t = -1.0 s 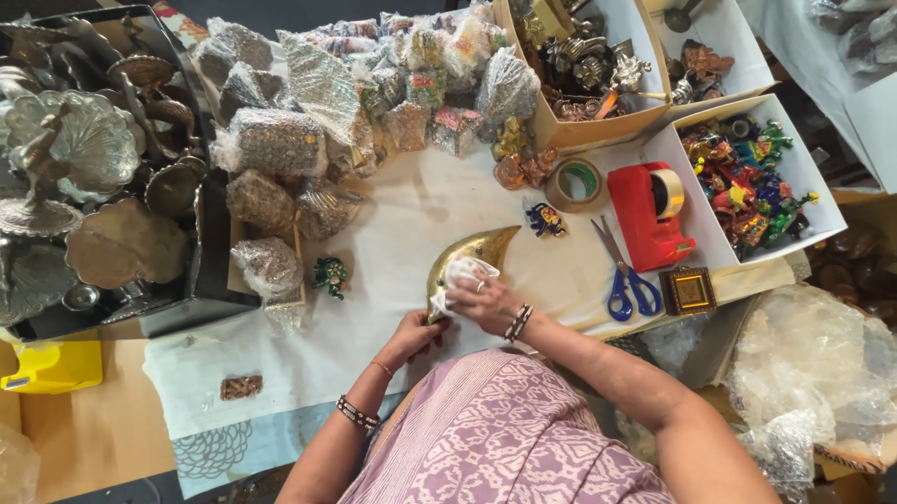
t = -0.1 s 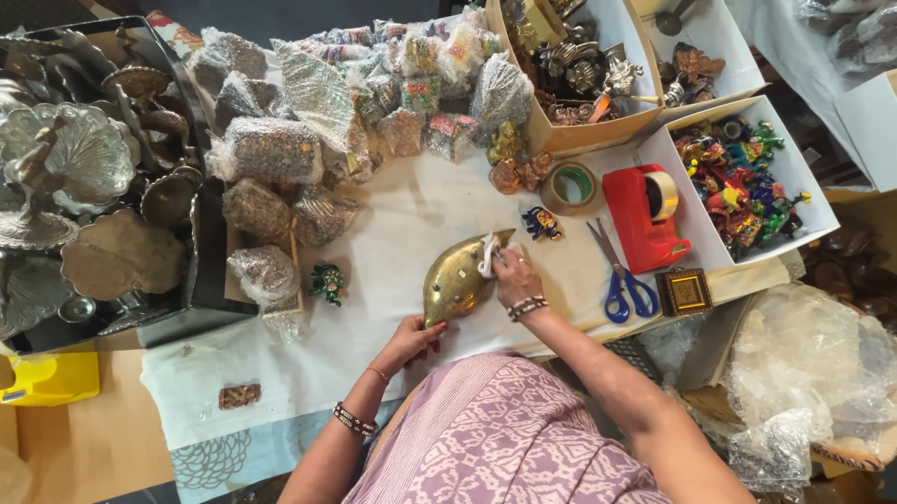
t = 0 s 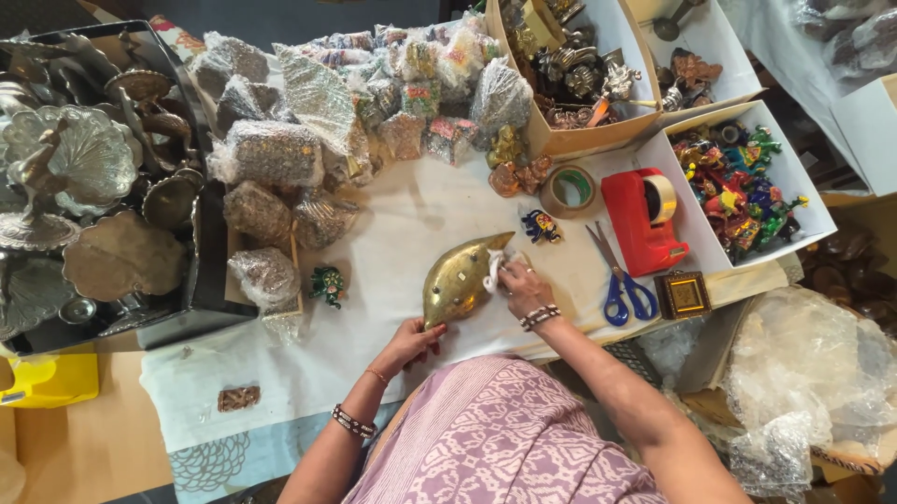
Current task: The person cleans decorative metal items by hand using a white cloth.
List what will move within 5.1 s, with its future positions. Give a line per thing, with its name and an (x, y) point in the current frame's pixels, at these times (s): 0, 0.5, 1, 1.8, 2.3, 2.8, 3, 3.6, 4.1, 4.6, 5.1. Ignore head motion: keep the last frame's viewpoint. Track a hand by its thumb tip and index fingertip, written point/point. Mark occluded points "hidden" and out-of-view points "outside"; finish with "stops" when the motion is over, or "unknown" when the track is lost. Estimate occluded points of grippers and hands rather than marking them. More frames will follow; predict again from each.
leaf-shaped brass dish: (458, 279) (440, 249) (451, 265) (445, 274) (443, 269) (451, 264) (458, 260) (468, 258) (477, 256) (478, 269) (509, 234)
white cloth: (499, 269) (511, 280) (506, 278) (470, 234) (475, 262) (554, 268) (554, 271) (568, 277) stops
left hand: (443, 326)/(439, 338) (405, 289)/(399, 292) (426, 315)/(411, 301) (425, 313)/(407, 300) (425, 312)/(407, 300) (422, 304)/(425, 318) (453, 314)/(464, 319) (464, 316)/(466, 313) (404, 309)/(410, 310) (407, 306)/(414, 307) (408, 303)/(415, 302)
right hand: (513, 286)/(498, 273) (521, 291)/(508, 278) (523, 290)/(509, 277) (470, 252)/(458, 243) (475, 276)/(464, 269) (554, 287)/(547, 263) (550, 289)/(548, 266) (478, 314)/(478, 320) (506, 301)/(499, 310) (516, 307)/(513, 322) (551, 283)/(535, 286)

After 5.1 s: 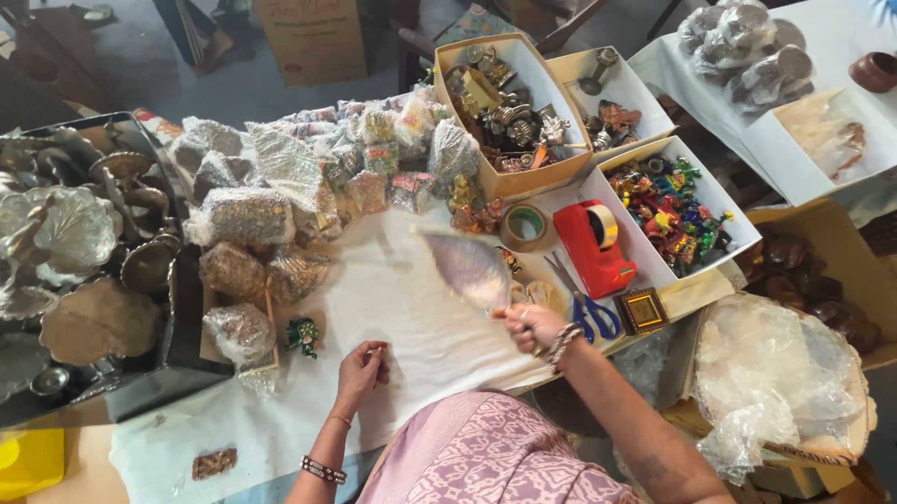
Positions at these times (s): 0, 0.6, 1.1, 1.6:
leaf-shaped brass dish: (468, 269) (611, 162) (469, 252) (444, 290)
right hand: (512, 310)/(498, 315) (617, 244)/(602, 236) (504, 297)/(495, 304) (484, 334)/(480, 346)

